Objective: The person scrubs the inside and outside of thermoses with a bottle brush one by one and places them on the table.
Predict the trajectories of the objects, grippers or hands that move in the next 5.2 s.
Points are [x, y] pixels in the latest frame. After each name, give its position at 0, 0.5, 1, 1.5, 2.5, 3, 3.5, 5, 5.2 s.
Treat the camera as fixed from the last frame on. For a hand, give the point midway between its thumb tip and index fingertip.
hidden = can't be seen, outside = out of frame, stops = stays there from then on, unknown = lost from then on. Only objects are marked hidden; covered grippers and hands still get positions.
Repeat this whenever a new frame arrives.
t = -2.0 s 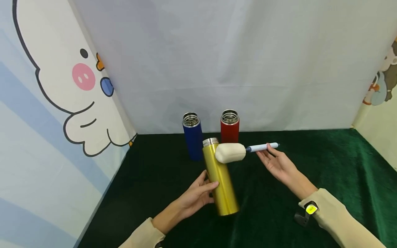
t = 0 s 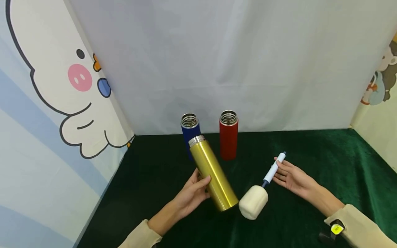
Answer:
gold thermos: [213, 174] [210, 171] [209, 172] [199, 173] [159, 140] stops
blue thermos: [190, 132] [190, 132] [190, 132] [190, 132] [190, 132] [190, 132] [190, 132] [212, 167] [217, 172]
sponge bottle brush with light blue handle: [264, 184] [254, 186] [253, 185] [261, 181] [275, 175] [276, 173] [276, 173] [273, 146] [268, 134]
left hand: [205, 166] [203, 165] [201, 165] [193, 167] [159, 140] [159, 143] [179, 154] [207, 165] [212, 169]
right hand: [268, 157] [265, 156] [264, 156] [271, 158] [289, 159] [290, 159] [290, 160] [290, 136] [287, 123]

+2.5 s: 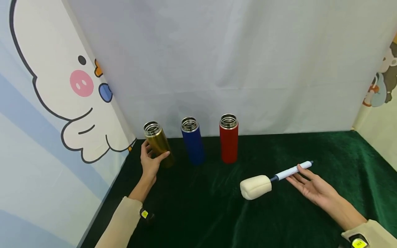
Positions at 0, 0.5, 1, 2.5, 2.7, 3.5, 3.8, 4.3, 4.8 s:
blue thermos: [193, 141] [193, 141] [193, 141] [211, 171] [216, 176] [216, 180] [216, 179] [214, 176] [220, 179]
sponge bottle brush with light blue handle: [277, 178] [277, 176] [277, 176] [273, 149] [268, 137] [234, 121] [220, 127] [215, 141] [216, 160]
left hand: [160, 144] [160, 147] [179, 158] [207, 168] [212, 172] [213, 175] stops
right hand: [290, 162] [291, 162] [291, 162] [290, 138] [287, 126] [235, 94] [215, 107] [209, 125] [209, 153]

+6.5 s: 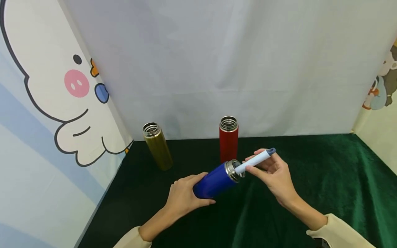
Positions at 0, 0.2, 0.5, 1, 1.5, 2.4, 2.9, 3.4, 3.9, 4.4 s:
sponge bottle brush with light blue handle: [242, 168] [241, 168] [247, 162] [240, 169] [241, 168] [240, 169] [239, 169] [243, 165] [233, 175] [246, 159]
right hand: [245, 159] [243, 158] [267, 143] [247, 158] [256, 150] unknown

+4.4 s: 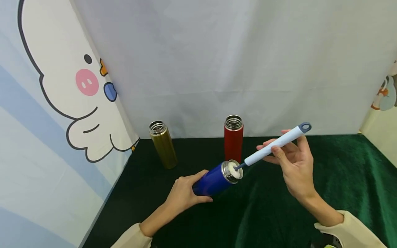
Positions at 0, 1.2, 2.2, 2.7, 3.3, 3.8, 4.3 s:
sponge bottle brush with light blue handle: [253, 159] [249, 160] [247, 163] [237, 169] [264, 155] [273, 149] [281, 147]
right hand: [269, 138] [268, 141] [258, 151] [245, 155] [281, 134] [289, 129] [302, 126]

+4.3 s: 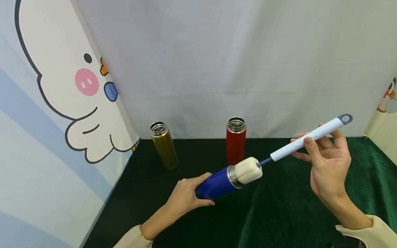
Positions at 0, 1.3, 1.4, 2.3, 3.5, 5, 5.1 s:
blue thermos: [219, 183] [218, 184] [223, 186] [220, 179] [222, 180] [209, 170] [212, 172]
sponge bottle brush with light blue handle: [285, 151] [293, 161] [293, 154] [300, 169] [298, 161] [257, 182] [259, 188]
left hand: [211, 184] [212, 183] [213, 185] [212, 182] [213, 183] [207, 169] [207, 169]
right hand: [308, 130] [314, 142] [315, 140] [316, 149] [315, 144] [272, 164] [270, 164]

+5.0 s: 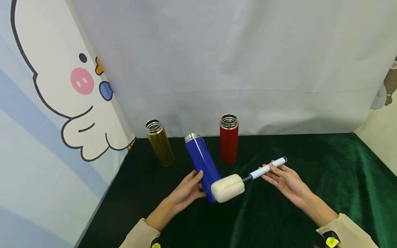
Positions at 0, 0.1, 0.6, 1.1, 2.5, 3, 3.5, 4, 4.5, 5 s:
blue thermos: [203, 166] [206, 168] [213, 176] [206, 169] [209, 169] [215, 179] [203, 164] [215, 178] [205, 170] [205, 170]
sponge bottle brush with light blue handle: [250, 177] [252, 183] [242, 145] [248, 181] [250, 179] [240, 143] [246, 174] [241, 155] [244, 165] [245, 175]
left hand: [202, 165] [202, 165] [207, 171] [201, 166] [204, 166] [208, 172] [198, 161] [208, 171] [201, 165] [200, 165]
right hand: [264, 159] [262, 160] [256, 141] [258, 161] [259, 158] [256, 141] [259, 155] [257, 146] [258, 153] [256, 153]

